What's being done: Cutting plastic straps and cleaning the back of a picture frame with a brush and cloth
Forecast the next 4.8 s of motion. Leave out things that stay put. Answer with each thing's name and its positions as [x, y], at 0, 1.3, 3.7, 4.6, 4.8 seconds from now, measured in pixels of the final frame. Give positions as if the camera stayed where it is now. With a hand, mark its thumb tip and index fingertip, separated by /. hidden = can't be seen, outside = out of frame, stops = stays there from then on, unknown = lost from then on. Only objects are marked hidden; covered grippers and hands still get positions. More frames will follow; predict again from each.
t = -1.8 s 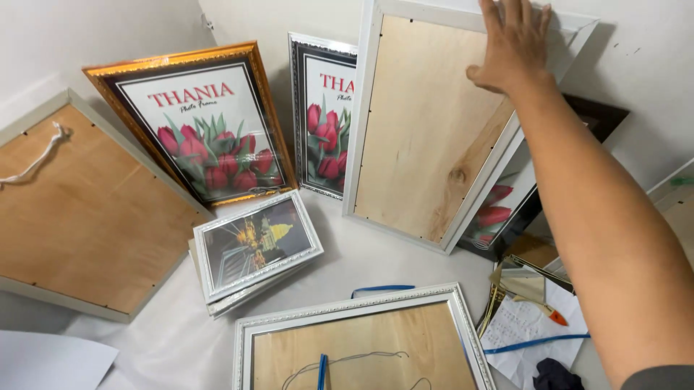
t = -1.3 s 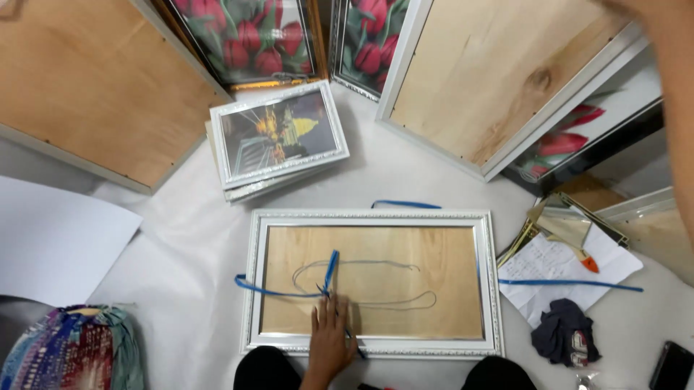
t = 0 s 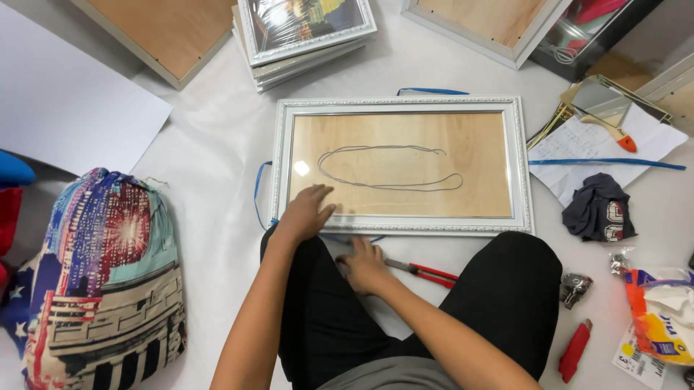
blue plastic strap: [261, 222] [269, 197] [276, 196] stops
blue spray bottle: hidden hidden outside [572, 260] [565, 261]
left hand: [328, 207]/[327, 189] [273, 186]/[265, 177] [474, 208]/[476, 189] [463, 188]/[461, 182] [471, 188]/[470, 188]
right hand: [351, 274]/[343, 256] [414, 167]/[415, 164] outside [577, 241]/[561, 198] [571, 244]/[553, 200]

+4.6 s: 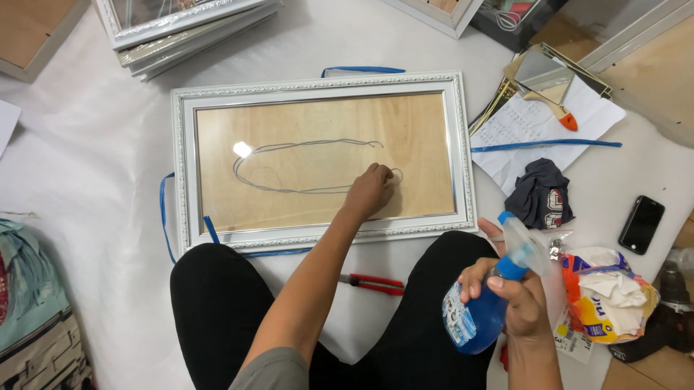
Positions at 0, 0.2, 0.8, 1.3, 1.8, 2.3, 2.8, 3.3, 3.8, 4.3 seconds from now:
blue plastic strap: [168, 244] [168, 244] [168, 244] [168, 244] [168, 244] [149, 253] [285, 258] stops
blue spray bottle: [486, 298] [478, 300] [476, 302] [381, 268] [343, 262] [397, 261] [438, 236] [556, 219] [542, 216] [542, 216]
left hand: [389, 187]/[387, 179] [398, 186]/[397, 185] [396, 186]/[389, 183] [168, 234]/[167, 231] [202, 230]/[176, 228] [177, 287]/[178, 280] [141, 314]/[124, 304] [306, 239]/[286, 204] [332, 232]/[323, 204] [324, 227]/[307, 202]
right hand: [489, 282]/[476, 222] [482, 287]/[468, 225] [483, 288]/[469, 227] [351, 250]/[352, 226] [322, 256]/[327, 223] [376, 244]/[373, 217] [425, 222]/[439, 194] [545, 217]/[567, 204] [646, 170]/[647, 159] [564, 114]/[598, 90]

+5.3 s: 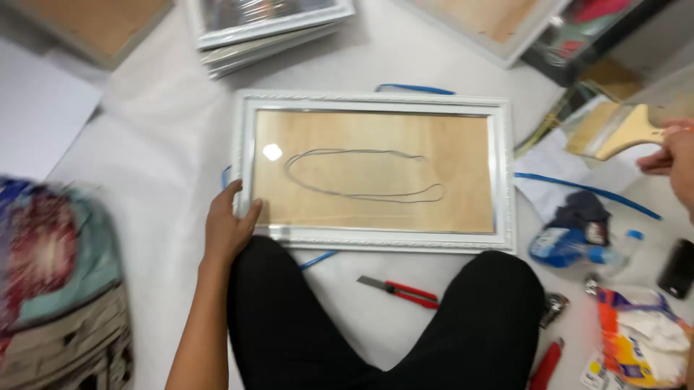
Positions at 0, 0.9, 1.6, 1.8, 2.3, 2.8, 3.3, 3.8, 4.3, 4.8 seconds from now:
paintbrush with orange-tipped handle: [618, 131] [491, 204] [296, 175] [433, 164] [268, 145] [504, 127] [286, 123] [489, 102] [275, 89] [519, 103]
left hand: [260, 203]/[239, 183] [252, 210]/[236, 187] [247, 209]/[229, 187] [246, 208]/[227, 186] [242, 209]/[224, 186] [245, 207]/[227, 184] [244, 209]/[226, 185] stops
right hand: [666, 141]/[659, 119] [499, 209]/[497, 197] [308, 173]/[308, 166] [445, 161]/[447, 156] [280, 143]/[278, 136] [503, 117]/[510, 117] [294, 115]/[295, 112] [481, 85]/[484, 91] [278, 67]/[281, 70] [528, 70]/[532, 82]

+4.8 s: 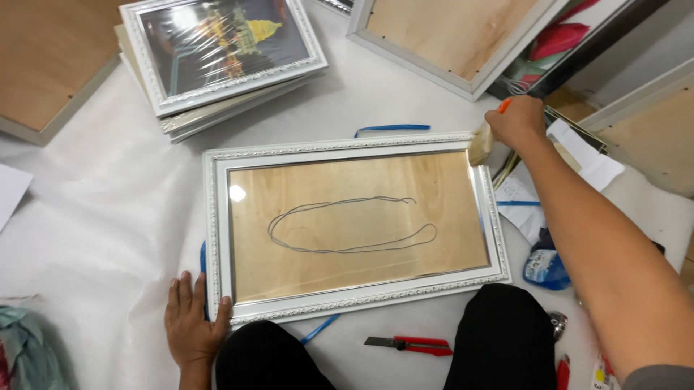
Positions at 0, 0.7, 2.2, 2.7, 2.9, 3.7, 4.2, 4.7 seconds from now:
blue spray bottle: [548, 269] [548, 269] [548, 269] [548, 269] [548, 269] [373, 273] [454, 252] [425, 279]
paintbrush with orange-tipped handle: [485, 138] [503, 226] [446, 158] [525, 194] [516, 196] stops
left hand: [227, 298]/[200, 275] [226, 301]/[200, 279] [221, 327]/[182, 310] [260, 278]/[254, 287] [335, 283]/[317, 262] [319, 299]/[308, 294] [324, 307]/[315, 298] [329, 317]/[325, 322]
right hand: [495, 114]/[501, 125] [526, 226]/[528, 233] [429, 198]/[431, 185] [499, 245]/[513, 225] [551, 281]/[549, 294] [335, 275]/[347, 261] [420, 231]/[429, 242] [392, 277]/[409, 281]

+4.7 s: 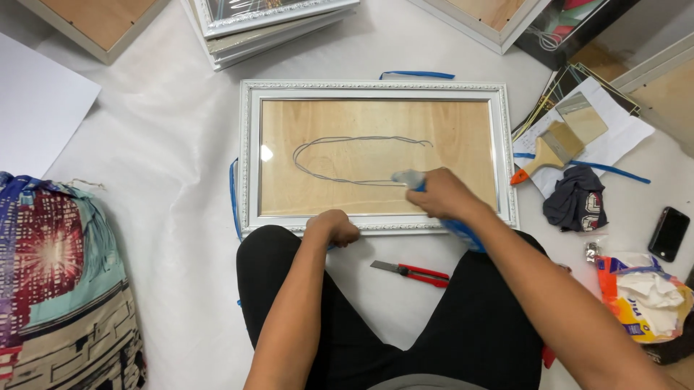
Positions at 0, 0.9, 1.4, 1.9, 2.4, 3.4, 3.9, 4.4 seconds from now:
blue spray bottle: [442, 211] [592, 227] [579, 244] stops
crumpled white tissue: [648, 289] [648, 289] [671, 296] outside [599, 253] [398, 208] [263, 214] [484, 192]
left hand: [349, 238]/[345, 244] [357, 230]/[347, 241] [356, 230]/[346, 241] [384, 221]/[377, 227] [522, 276]/[500, 240] [247, 196]/[233, 170] stops
right hand: [410, 197]/[426, 207] [600, 213]/[611, 208] outside outside [651, 270]/[646, 262] [375, 221]/[394, 203] [261, 225]/[263, 202] [440, 197]/[474, 193]

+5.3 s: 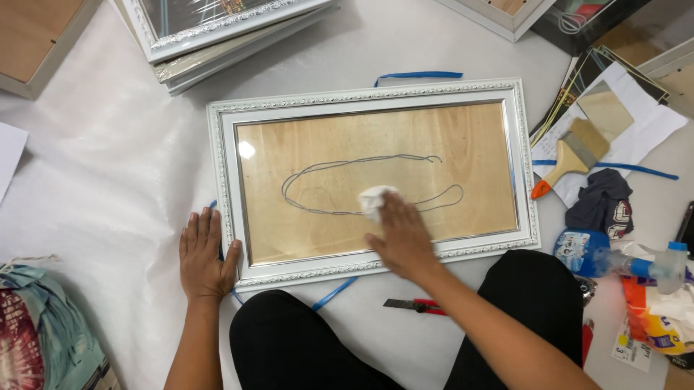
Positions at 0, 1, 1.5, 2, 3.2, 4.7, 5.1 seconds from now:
crumpled white tissue: [376, 202] [378, 166] [447, 163] [405, 165] [495, 128] [261, 126] [260, 237]
right hand: [367, 235]/[383, 203] [356, 211]/[375, 170] [457, 174]/[465, 169] [381, 197]/[392, 165] [452, 134]/[474, 117] [261, 174]/[251, 144] [273, 250]/[252, 235]

